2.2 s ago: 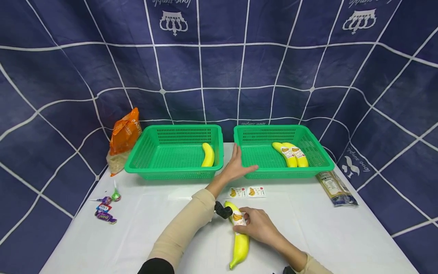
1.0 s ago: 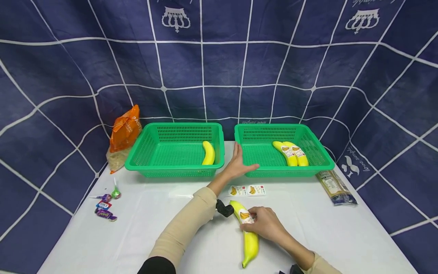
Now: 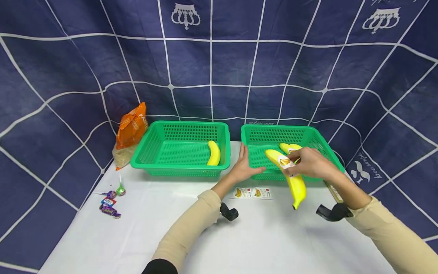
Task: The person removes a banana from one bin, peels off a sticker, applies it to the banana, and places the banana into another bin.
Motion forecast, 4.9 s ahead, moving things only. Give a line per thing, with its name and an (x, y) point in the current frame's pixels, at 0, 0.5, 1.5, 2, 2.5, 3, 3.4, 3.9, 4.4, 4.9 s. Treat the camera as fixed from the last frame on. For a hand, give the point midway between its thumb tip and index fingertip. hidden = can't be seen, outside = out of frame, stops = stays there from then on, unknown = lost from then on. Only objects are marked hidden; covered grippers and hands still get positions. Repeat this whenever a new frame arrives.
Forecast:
yellow banana with sticker: (293, 177) (292, 151) (286, 153) (283, 156) stops
left hand: (254, 157) (254, 157) (254, 157) (254, 157) (255, 157) (255, 157) (255, 158) (254, 157) (239, 151) (161, 150)
right hand: (285, 168) (287, 147) (285, 152) (283, 157) (282, 158) (283, 155) (285, 152) (283, 152) (281, 148) (282, 148)

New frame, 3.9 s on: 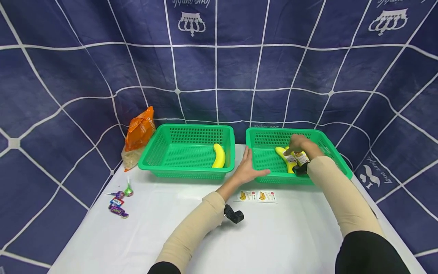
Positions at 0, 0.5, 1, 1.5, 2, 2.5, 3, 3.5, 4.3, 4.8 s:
left hand: (258, 159) (242, 153) (167, 152) (147, 155) (147, 155) unknown
right hand: (288, 155) (286, 150) (287, 151) (283, 150) (280, 152) (268, 152) (244, 149) (221, 141) (213, 147) (212, 151)

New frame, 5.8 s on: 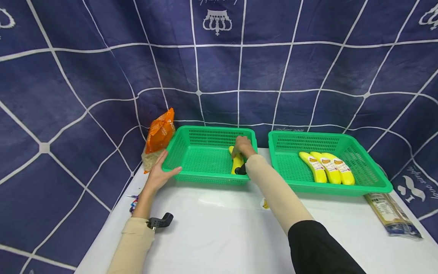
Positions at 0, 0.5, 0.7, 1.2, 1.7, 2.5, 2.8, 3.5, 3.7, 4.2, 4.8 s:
yellow banana: (237, 160) (239, 154) (240, 150) (249, 148) (263, 156) (277, 219) (277, 233) (280, 242) stops
right hand: (233, 154) (234, 144) (236, 141) (244, 138) (260, 146) (269, 204) (272, 221) (277, 233) stops

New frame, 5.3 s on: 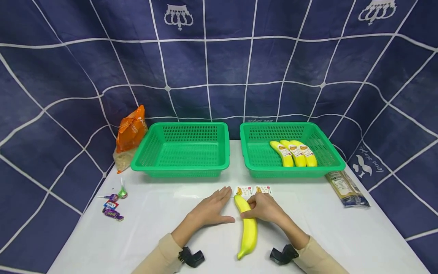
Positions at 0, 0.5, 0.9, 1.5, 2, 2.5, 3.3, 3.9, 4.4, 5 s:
white banana label sticker: (244, 191) (244, 191) (244, 191) (242, 191) (241, 192) (241, 191) (251, 189) (254, 191) (254, 201) (249, 215)
right hand: (245, 217) (244, 217) (247, 200) (238, 193) (238, 195) (239, 190) (249, 185) (253, 189) (255, 199) (249, 212)

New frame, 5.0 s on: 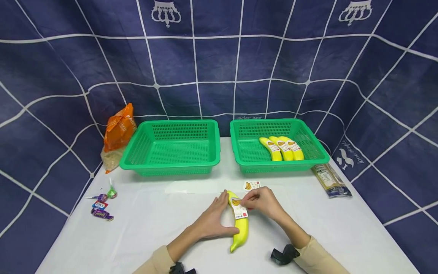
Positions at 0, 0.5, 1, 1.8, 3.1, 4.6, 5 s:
right hand: (240, 206) (240, 208) (239, 209) (240, 208) (238, 215) (239, 209) (239, 209)

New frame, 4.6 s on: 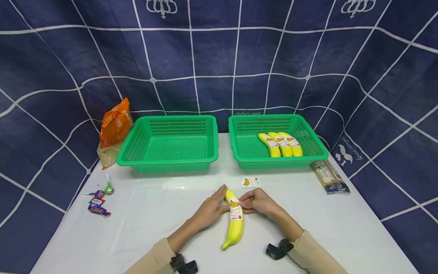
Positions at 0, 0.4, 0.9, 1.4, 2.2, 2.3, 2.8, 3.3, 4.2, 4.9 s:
yellow banana: (236, 218) (237, 218) (237, 218) (236, 219) (236, 220) (237, 220) (237, 221) (242, 225) (278, 160) (267, 137)
white banana label sticker: (235, 210) (236, 209) (236, 210) (235, 209) (234, 208) (234, 209) (234, 209) (237, 212) (273, 151) (263, 132)
left hand: (226, 198) (227, 198) (224, 197) (224, 184) (240, 146) stops
right hand: (237, 206) (237, 206) (238, 203) (232, 210) (230, 211) (230, 210) (230, 212) (235, 215) (271, 154) (262, 129)

